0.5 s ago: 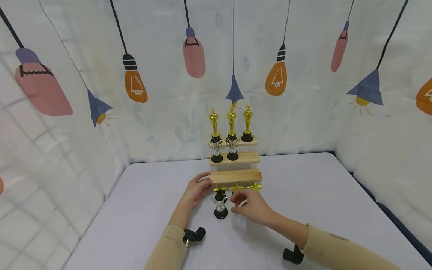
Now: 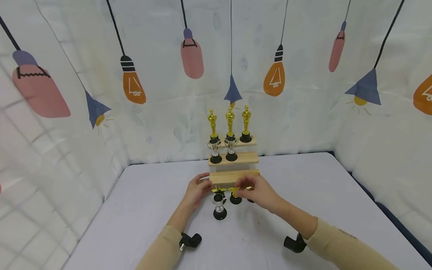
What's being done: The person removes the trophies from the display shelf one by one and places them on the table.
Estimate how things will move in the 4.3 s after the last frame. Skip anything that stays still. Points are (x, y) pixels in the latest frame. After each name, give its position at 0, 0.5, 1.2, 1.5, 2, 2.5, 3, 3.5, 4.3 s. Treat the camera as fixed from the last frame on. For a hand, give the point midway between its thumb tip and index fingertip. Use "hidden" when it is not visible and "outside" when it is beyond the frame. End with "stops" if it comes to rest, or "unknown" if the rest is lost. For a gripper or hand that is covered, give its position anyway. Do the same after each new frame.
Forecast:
silver cup trophy: (231, 149) (231, 149) (231, 149) (231, 149) (230, 149) (229, 150) (230, 151) (231, 152) (236, 157)
right hand: (230, 192) (235, 166) (232, 155) (229, 153) (225, 154) (223, 154) (223, 156) (225, 158) (229, 163)

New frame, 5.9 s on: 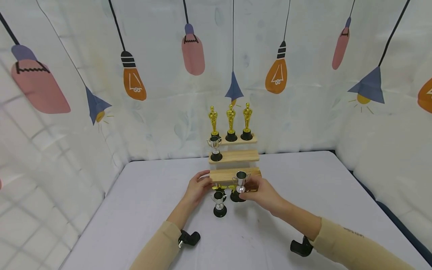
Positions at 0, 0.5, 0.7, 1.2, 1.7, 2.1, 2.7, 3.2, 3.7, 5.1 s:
silver cup trophy: (241, 185) (240, 194) (239, 196) (238, 201) stops
right hand: (234, 193) (233, 201) (232, 203) (231, 209) (230, 210) (231, 210) (231, 210) (234, 209) (242, 206) (243, 175)

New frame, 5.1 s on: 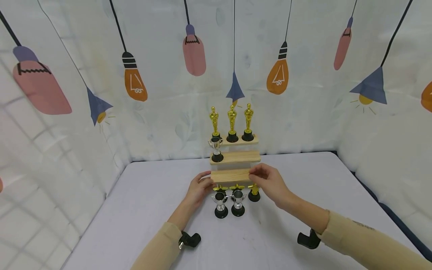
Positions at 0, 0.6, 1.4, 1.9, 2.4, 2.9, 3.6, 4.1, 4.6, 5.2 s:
silver cup trophy: (217, 150) (217, 150) (217, 150) (216, 150) (216, 149) (217, 149) (219, 150) (221, 150) (224, 150) (230, 153)
right hand: (244, 176) (234, 169) (220, 158) (213, 156) (210, 153) (211, 154) (212, 155) (214, 154) (216, 155) (223, 158)

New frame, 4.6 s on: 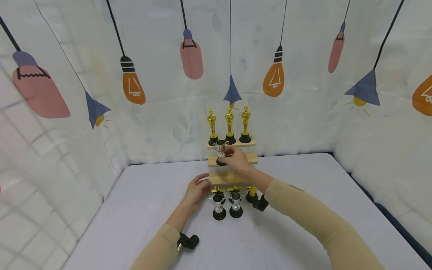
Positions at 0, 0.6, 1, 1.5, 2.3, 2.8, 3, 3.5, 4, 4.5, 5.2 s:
silver cup trophy: (221, 152) (228, 155) (233, 158) (238, 164) (252, 176) (260, 184) (260, 187) (258, 195) (256, 199) (256, 201) (255, 203)
right hand: (214, 156) (220, 160) (226, 163) (231, 169) (245, 183) (252, 191) (252, 193) (252, 202) (250, 206) (249, 209) (248, 210)

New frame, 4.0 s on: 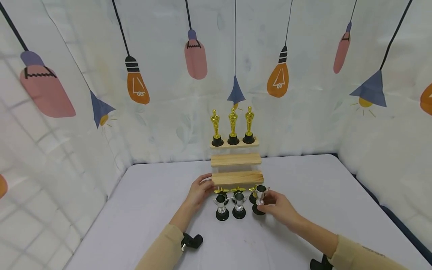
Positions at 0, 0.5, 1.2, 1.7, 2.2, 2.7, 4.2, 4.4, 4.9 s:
right hand: (253, 207) (253, 210) (252, 211) (252, 212) (257, 211) (265, 195) (255, 145) (253, 140) (249, 134)

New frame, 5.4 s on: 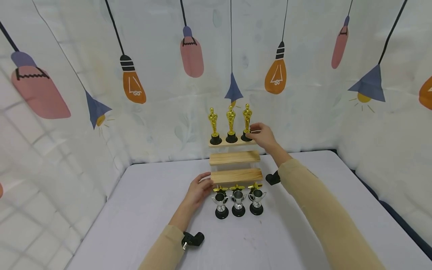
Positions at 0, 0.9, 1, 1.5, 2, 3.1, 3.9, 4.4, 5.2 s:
gold statuette trophy: (247, 123) (245, 124) (246, 124) (247, 124) (248, 127) (246, 138) (243, 152) (240, 167) (231, 191)
right hand: (243, 130) (240, 133) (239, 134) (241, 134) (241, 137) (240, 149) (237, 165) (234, 181) (224, 203)

